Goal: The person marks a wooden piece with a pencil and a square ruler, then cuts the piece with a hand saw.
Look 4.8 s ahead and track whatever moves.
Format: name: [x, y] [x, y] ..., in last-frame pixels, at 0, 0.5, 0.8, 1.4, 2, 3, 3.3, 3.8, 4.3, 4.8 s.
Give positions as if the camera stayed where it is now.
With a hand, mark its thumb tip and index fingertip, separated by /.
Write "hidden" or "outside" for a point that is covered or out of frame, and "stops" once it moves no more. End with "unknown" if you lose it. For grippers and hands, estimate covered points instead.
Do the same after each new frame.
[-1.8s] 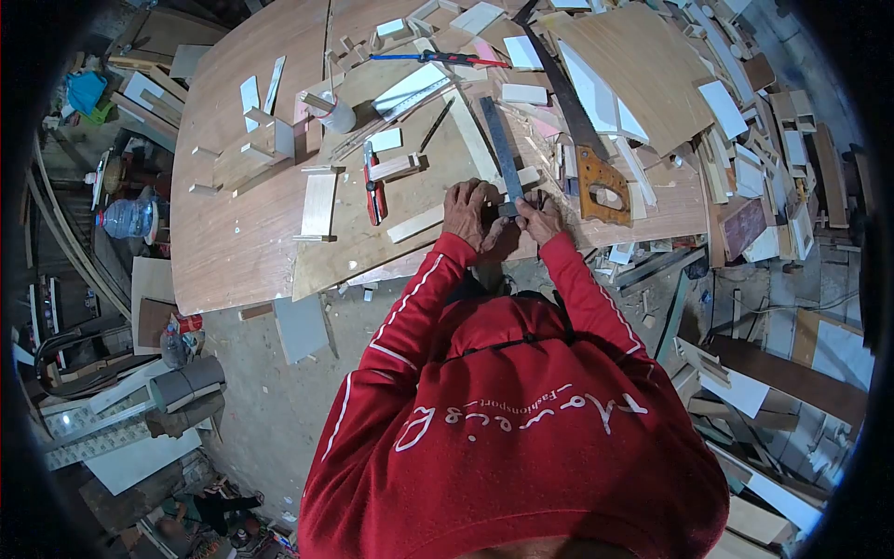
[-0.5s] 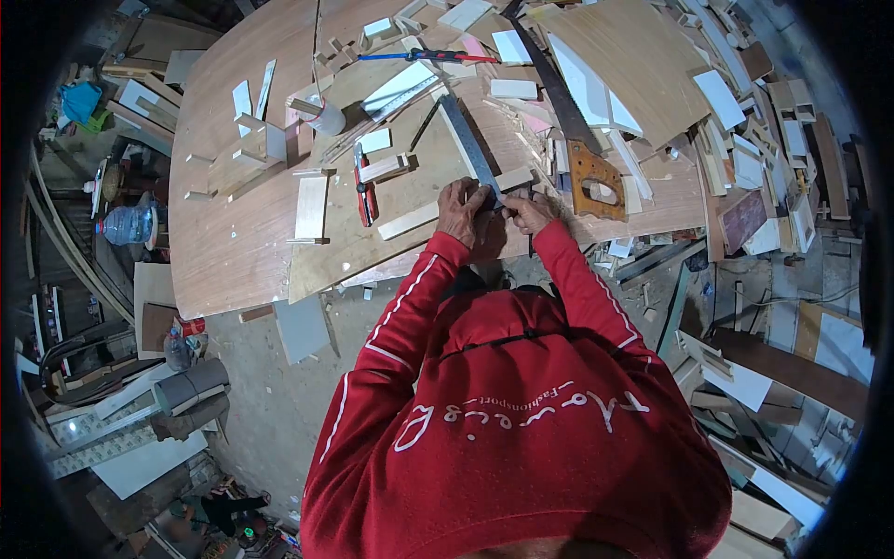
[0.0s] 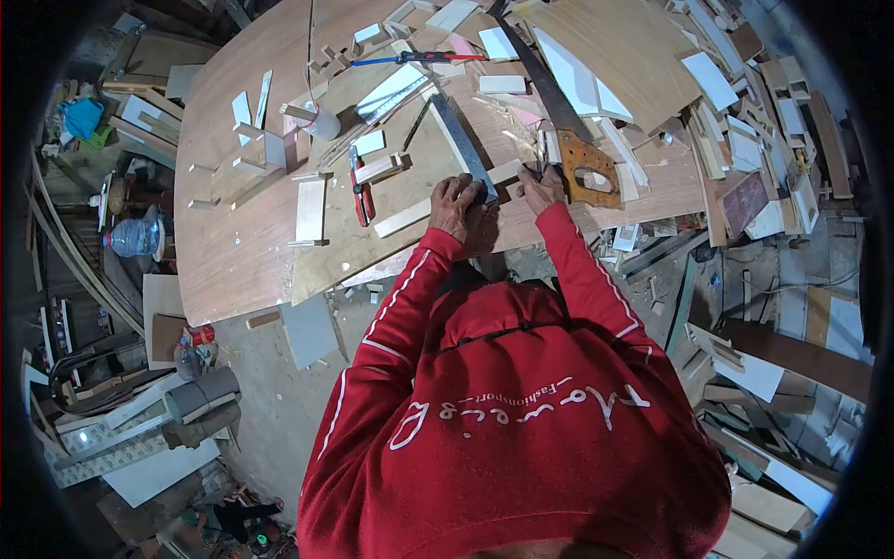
try square with steel blade and dark stock: [464, 150] [465, 149] [469, 150] [467, 148] [458, 127] [424, 138] [424, 130] [417, 134] [407, 139] [393, 147]
pale wooden workpiece strip: [444, 200] [445, 198] [448, 200] [445, 199] [438, 190] [468, 168] [473, 172] [471, 171] [475, 182] [472, 185]
black pencil: [539, 161] [534, 157] [537, 160] [537, 157] [523, 164] [532, 173] [546, 183] [552, 193] [558, 205] [556, 214]
left hand: [484, 208]/[481, 182] [481, 209]/[480, 182] [484, 212]/[483, 186] [485, 210]/[482, 186] [489, 199]/[480, 167] [455, 141]/[475, 146] [462, 148]/[485, 148] [462, 150]/[479, 144] [467, 159]/[486, 154] [463, 167]/[479, 161]
right hand: [519, 163]/[527, 176] [514, 158]/[530, 173] [515, 162]/[531, 176] [515, 162]/[524, 177] [490, 162]/[508, 177] [486, 174]/[501, 162] [497, 168]/[507, 166] [501, 171]/[509, 168] [503, 177]/[509, 169] [500, 185]/[507, 181]

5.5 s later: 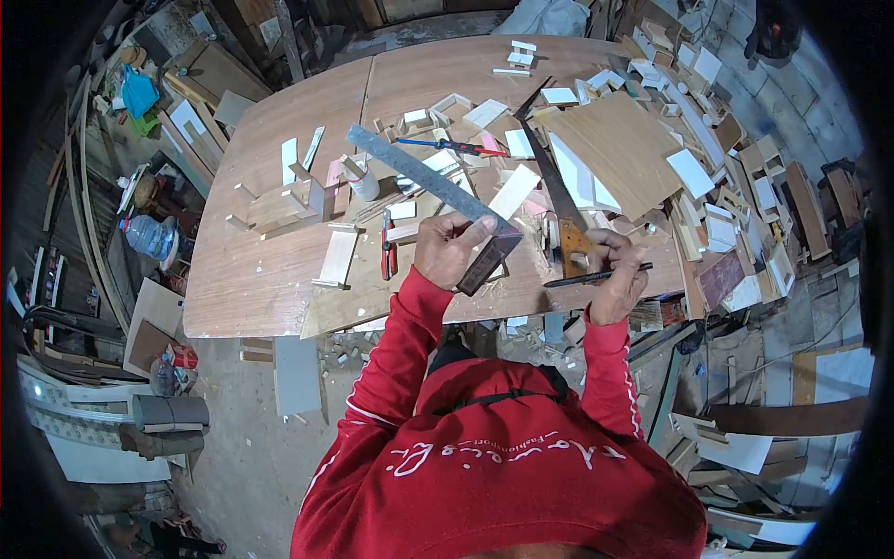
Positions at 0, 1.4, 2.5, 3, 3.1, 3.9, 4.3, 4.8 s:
try square with steel blade and dark stock: [447, 191] [466, 189] [454, 207] [461, 222] [496, 216] [525, 236] [521, 234] [503, 219]
pale wooden workpiece strip: [496, 210] [520, 221] [499, 237] [492, 254] [468, 265] [456, 265] [458, 263] [446, 270]
black pencil: [598, 275] [565, 261] [561, 275] [530, 273] [544, 277] hidden hidden [471, 210]
left hand: [489, 223]/[492, 225] [503, 234]/[503, 232] [485, 250]/[481, 253] [486, 264]/[486, 266] [476, 267]/[476, 266] [472, 261]/[481, 245] [484, 264]/[485, 243] [474, 265]/[472, 241]
right hand: [642, 244]/[593, 236] [566, 246]/[563, 247] [554, 251]/[547, 264] [502, 267]/[503, 279] [524, 262]/[521, 274] [539, 271]/[550, 283] [539, 268]/[560, 264] [460, 208]/[464, 213]

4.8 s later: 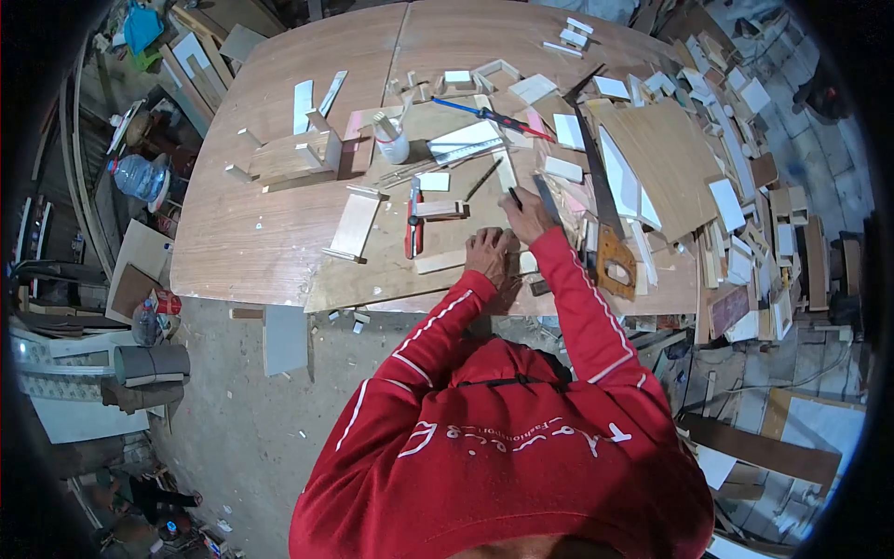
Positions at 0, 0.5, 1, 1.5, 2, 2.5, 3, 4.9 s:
try square with steel blade and dark stock: [552, 212] [552, 212] [552, 212] [552, 212] [552, 212] [552, 212] [556, 225] [487, 152]
pale wooden workpiece strip: [476, 257] [472, 262] [472, 264] [470, 266] [473, 265] [489, 258] [484, 255] [497, 276]
black pencil: [515, 198] [471, 190] [445, 194] stops
long pale wooden support slat: [510, 186] [510, 186] [510, 186] [506, 175] [506, 184] [526, 208] stops
left hand: [507, 256]/[509, 231] [508, 268]/[506, 240] [514, 270]/[511, 245] [507, 265]/[508, 240] [506, 261]/[508, 238] [511, 266]/[511, 238] [502, 260]/[506, 238] [514, 177]/[512, 157]
right hand: [508, 196]/[509, 200] [476, 166]/[479, 177] [472, 185]/[483, 189] [487, 185]/[498, 183] [488, 188]/[483, 183] [578, 258]/[591, 263] [560, 274]/[591, 259] [534, 199]/[530, 196]

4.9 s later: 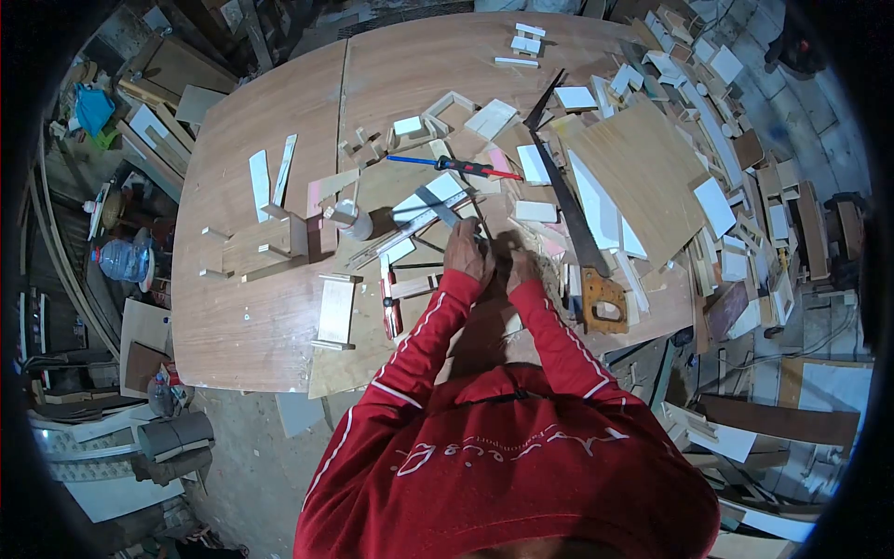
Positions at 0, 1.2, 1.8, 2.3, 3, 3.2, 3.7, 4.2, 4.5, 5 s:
try square with steel blade and dark stock: [450, 218] [465, 231] stops
pale wooden workpiece strip: [489, 333] [489, 333] [489, 333] [489, 333] [489, 333] [489, 333] [489, 333] [489, 333] [489, 333] [472, 304]
hand saw with dark handle: [542, 103] [545, 95] [538, 95] [556, 78] [560, 133] [563, 182] [565, 285] [561, 326] [563, 348] [553, 363]
left hand: [482, 243]/[476, 223] [518, 119]/[512, 117] [520, 116]/[517, 114] [518, 108]/[520, 105] [543, 189]/[532, 188] [542, 249]/[531, 250] [555, 317]/[543, 318] [479, 296]/[475, 278] [473, 293]/[472, 279] [502, 314]/[500, 295]
right hand: [508, 251]/[504, 246] [531, 125]/[541, 120] [532, 126]/[540, 127] [551, 104]/[548, 102] [564, 160]/[558, 159] [570, 236]/[570, 224] [533, 341]/[567, 311] [589, 384]/[587, 371] [589, 400]/[589, 391] [579, 411]/[578, 404]

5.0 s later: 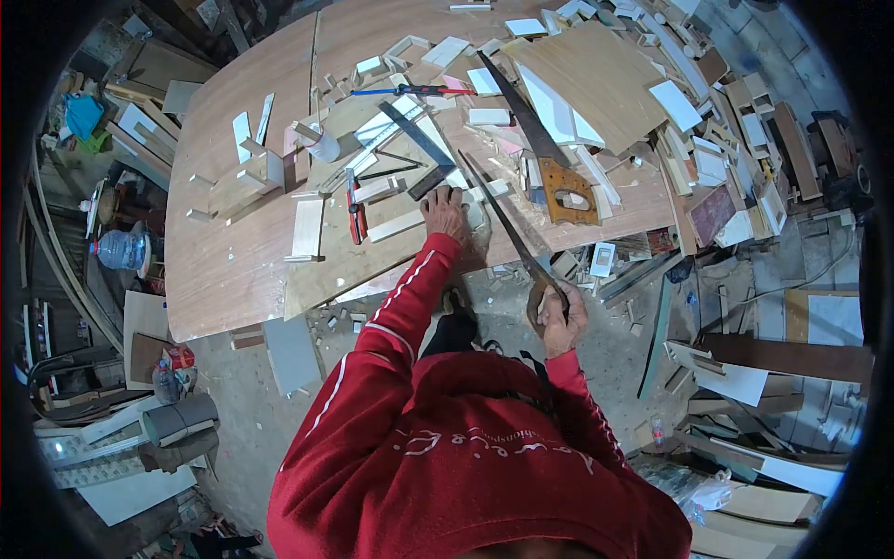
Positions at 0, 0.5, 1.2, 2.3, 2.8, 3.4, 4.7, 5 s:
hand saw with dark handle: [511, 235] [501, 241] [505, 247] [503, 257] [502, 250] [496, 237] stops
left hand: [464, 209]/[459, 191] [467, 197]/[459, 189] stops
right hand: [550, 291]/[550, 286] [528, 301]/[529, 283] [530, 309]/[533, 292] [529, 316]/[532, 298] [528, 306]/[530, 288] [519, 293]/[521, 275] stops

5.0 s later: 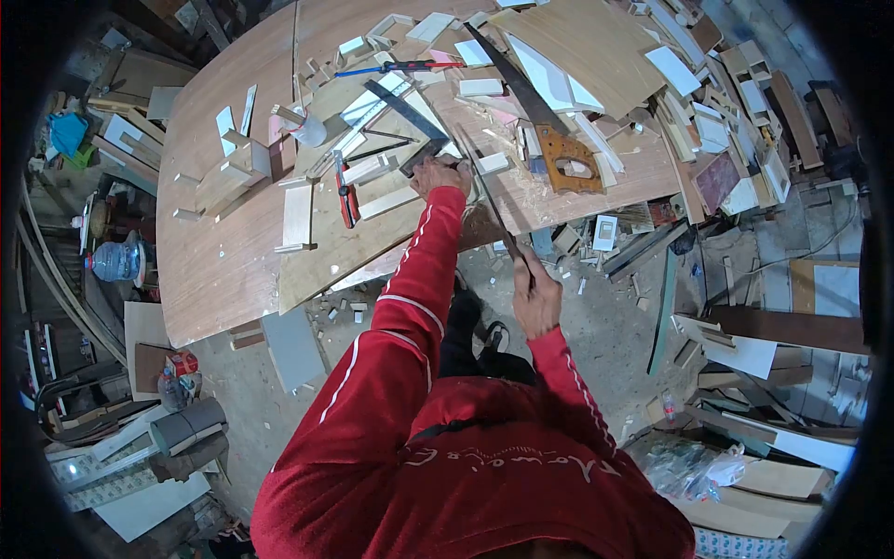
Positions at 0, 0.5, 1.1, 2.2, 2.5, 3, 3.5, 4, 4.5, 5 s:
hand saw with dark handle: [494, 208] [485, 190] [504, 191] [501, 217] [493, 203] [488, 192] [493, 200] [491, 203] [487, 194] [482, 184]
right hand: [521, 261]/[521, 243] [517, 246]/[516, 230] [536, 257]/[538, 239] [532, 280]/[533, 262] [525, 261]/[525, 243] [521, 247]/[521, 229] [524, 260]/[525, 242] [523, 266]/[525, 246] [516, 256]/[518, 238] [509, 236]/[510, 215]

